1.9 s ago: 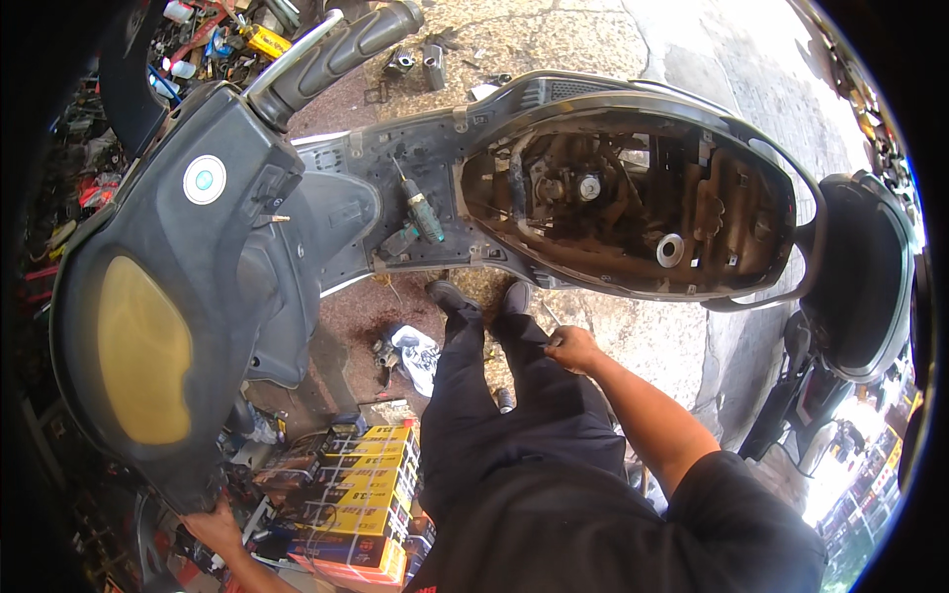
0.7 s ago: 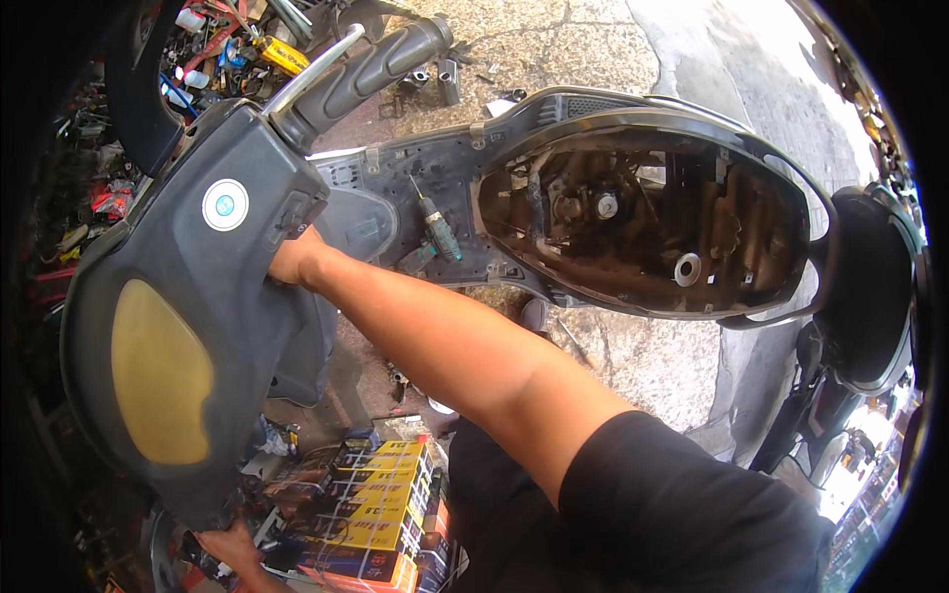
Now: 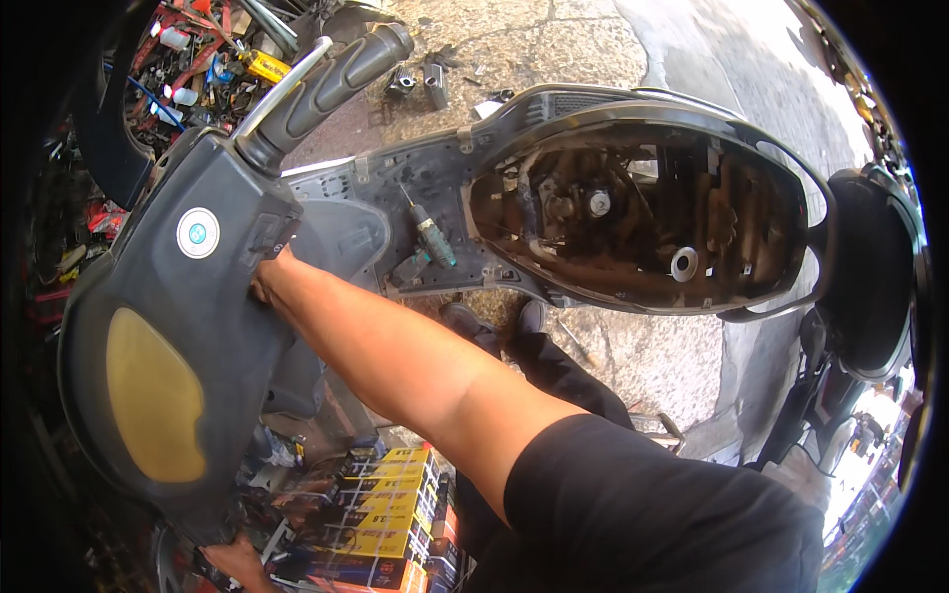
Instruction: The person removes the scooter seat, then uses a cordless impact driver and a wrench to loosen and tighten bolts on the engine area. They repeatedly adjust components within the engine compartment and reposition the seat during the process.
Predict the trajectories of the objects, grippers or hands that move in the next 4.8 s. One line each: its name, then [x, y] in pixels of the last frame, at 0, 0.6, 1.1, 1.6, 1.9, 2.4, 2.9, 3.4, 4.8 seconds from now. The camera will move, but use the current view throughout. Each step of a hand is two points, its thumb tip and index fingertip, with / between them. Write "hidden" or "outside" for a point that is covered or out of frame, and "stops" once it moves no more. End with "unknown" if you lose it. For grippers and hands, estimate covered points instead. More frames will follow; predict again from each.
yellow-handled screwdriver: [577, 344] [577, 344] [577, 344] [577, 344] [577, 344] [565, 347] [568, 386] [627, 250] [631, 224]
left hand: [230, 528]/[203, 518] [222, 520]/[186, 518] [428, 409]/[415, 384] [486, 296]/[482, 276] [470, 259]/[470, 249] [499, 238]/[497, 236] [585, 186]/[577, 178] [609, 186]/[598, 178] [595, 180]/[590, 181]
right hand: [223, 266]/[231, 256] [487, 352]/[496, 361] [587, 378]/[586, 385] [584, 388]/[583, 393] [582, 361]/[584, 356] [565, 361]/[568, 358] [567, 417]/[567, 409] [620, 259]/[617, 259] [622, 222]/[622, 235]

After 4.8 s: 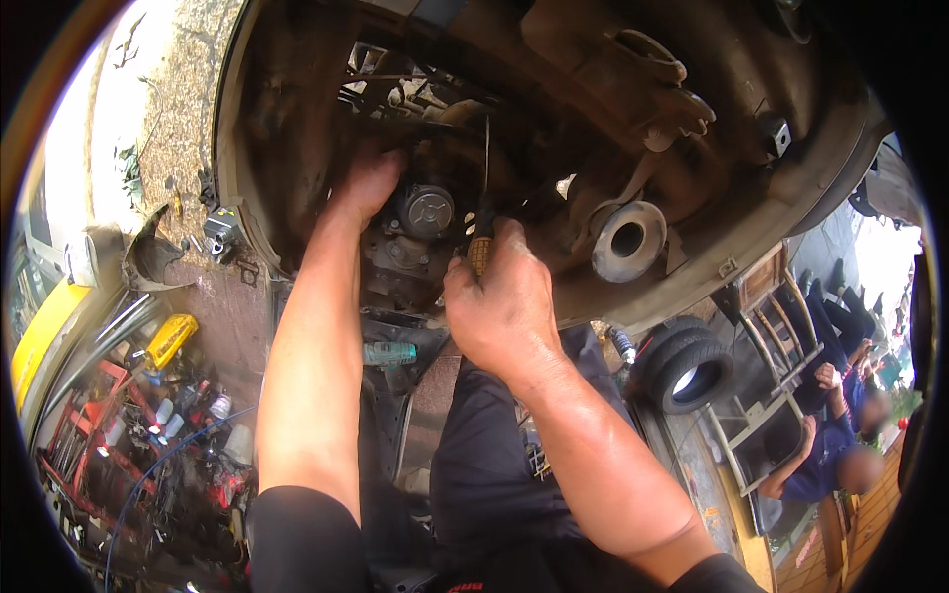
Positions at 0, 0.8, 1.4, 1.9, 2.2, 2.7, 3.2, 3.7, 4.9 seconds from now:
yellow-handled screwdriver: [483, 219] [485, 219] [498, 228] [499, 225] [500, 229] [499, 229] [497, 233] [493, 236] [509, 245]
left hand: [403, 155]/[406, 148] [406, 141]/[406, 135] [401, 139]/[394, 139] [410, 129]/[391, 130] [407, 128]/[390, 130] [417, 133]/[384, 133] [421, 138]/[389, 124] [408, 146]/[394, 134] [409, 143]/[385, 143]
right hand: [464, 255]/[491, 250] [465, 260]/[490, 245] [484, 260]/[507, 243] [482, 263]/[507, 230] [485, 265]/[509, 227] [483, 266]/[503, 239] [489, 270]/[504, 257] [475, 279]/[499, 243] [504, 308]/[522, 262]

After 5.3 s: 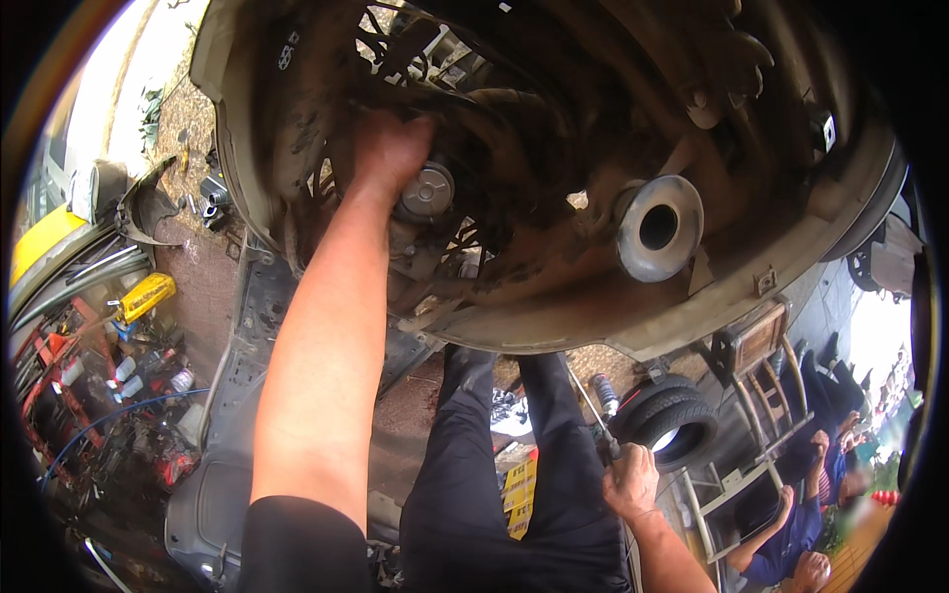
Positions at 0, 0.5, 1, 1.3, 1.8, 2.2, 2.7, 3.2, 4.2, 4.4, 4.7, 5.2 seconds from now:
teal cordless impact driver: [357, 358] [357, 358] [357, 358] [357, 358] [357, 358] [357, 358] [357, 358] [357, 358] [357, 358] [357, 358] [357, 358] [365, 432]
yellow-handled screwdriver: [608, 442] [489, 39] hidden hidden hidden hidden hidden hidden hidden hidden hidden hidden
left hand: [430, 114]/[410, 117] [429, 128]/[438, 129] [453, 140]/[459, 152] [459, 131]/[454, 129] [470, 148]/[438, 121] [480, 183]/[422, 152] [484, 172]/[418, 143] [483, 176]/[416, 149] [488, 176]/[427, 146] [458, 232]/[383, 193] [336, 338]/[322, 351] [301, 374]/[304, 362]
right hand: [608, 462]/[621, 443] [470, 81]/[481, 75] [513, 101]/[522, 86] [528, 92]/[536, 77] [525, 81]/[531, 67] [520, 82]/[525, 67] [521, 84]/[524, 69] [529, 117]/[528, 99] [529, 106]/[530, 85] [516, 91]/[525, 89] [543, 91]/[537, 76] [427, 434]/[381, 365]

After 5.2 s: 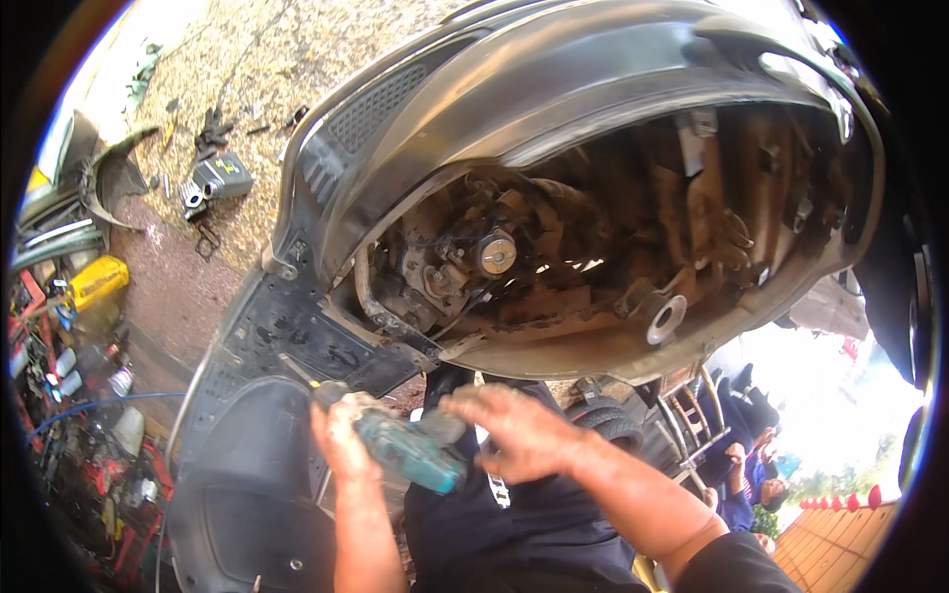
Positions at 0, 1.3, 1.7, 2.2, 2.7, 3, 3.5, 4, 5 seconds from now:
teal cordless impact driver: [400, 448] [553, 359] [528, 385] [559, 340] [550, 342] [548, 340] [544, 357] [545, 340] [501, 310]
left hand: [347, 397]/[344, 384] [513, 190]/[522, 181] [519, 191]/[520, 177] [542, 226]/[546, 203] [537, 231]/[548, 217] [537, 237]/[553, 226] [546, 258]/[561, 243] [532, 244]/[549, 229] [542, 242]/[556, 225]
right hand: [485, 443]/[453, 390] [536, 378]/[544, 358] [522, 393]/[534, 370] [542, 357]/[546, 342] [536, 359]/[539, 344] [537, 362]/[540, 350] [527, 381]/[533, 362] [525, 358]/[526, 347] [522, 345]/[539, 315]

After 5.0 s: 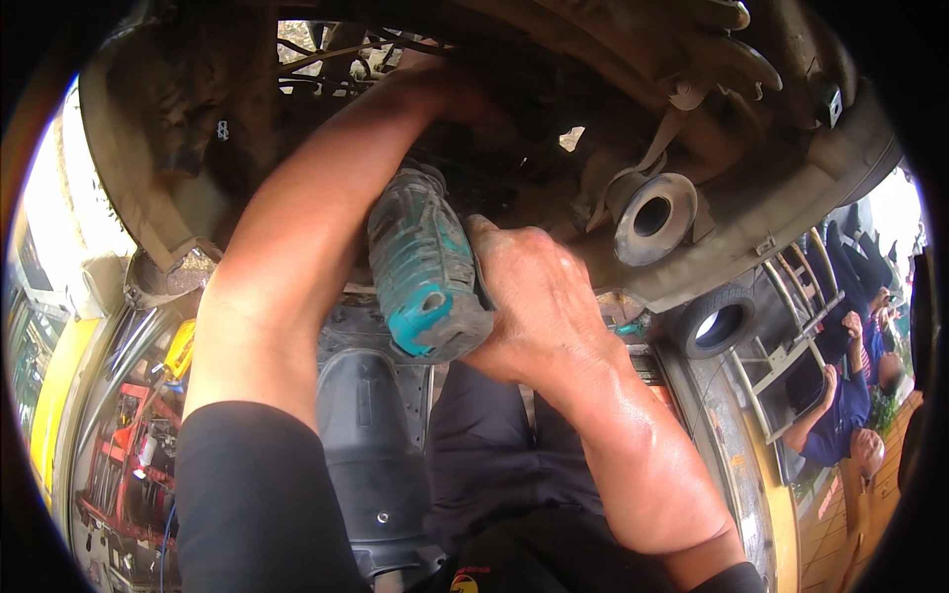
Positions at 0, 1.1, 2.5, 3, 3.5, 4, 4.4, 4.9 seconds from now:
teal cordless impact driver: [423, 267] [404, 267] [520, 195] [522, 200] [485, 193] [610, 348] [526, 420] [570, 405]
left hand: [509, 126]/[523, 96] [510, 120]/[518, 91] [359, 129]/[367, 114] [362, 132]/[376, 117] [369, 125]/[387, 118] [383, 230]/[393, 215] [440, 358]/[459, 345] [475, 368]/[488, 353]
right hand: [444, 312]/[471, 255] [469, 292]/[479, 263] [485, 260]/[496, 207] [484, 261]/[493, 212] [471, 251]/[482, 210] [572, 388]/[574, 356] [561, 435]/[539, 388] [591, 344]/[575, 316]

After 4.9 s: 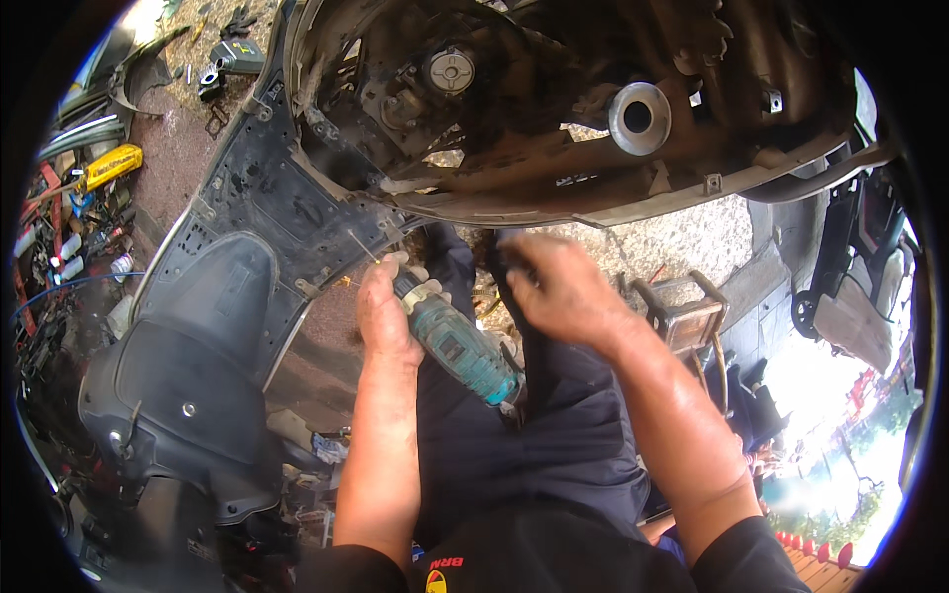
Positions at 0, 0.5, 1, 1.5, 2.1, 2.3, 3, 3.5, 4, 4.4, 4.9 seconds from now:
teal cordless impact driver: [460, 348] [464, 234] [438, 230] [429, 224] [432, 223] [434, 224] [442, 226] [416, 258] [416, 287] [423, 301] [429, 321]
left hand: [385, 254]/[402, 255] [455, 127]/[459, 136] [464, 127]/[470, 138] [474, 140]/[473, 134] [476, 142]/[480, 137] [476, 143]/[479, 149] [479, 145]/[480, 135] [441, 164]/[456, 143] [419, 213]/[442, 183] [437, 237]/[457, 205] [445, 259]/[464, 227]
right hand: [516, 274]/[510, 244] [515, 137]/[532, 120] [512, 146]/[536, 116] [531, 126]/[544, 115] [543, 118]/[549, 113] [561, 123]/[569, 114] [575, 110]/[580, 106] [552, 115]/[564, 109] [575, 106]/[576, 89] [577, 97]/[581, 86] [548, 106]/[558, 95]

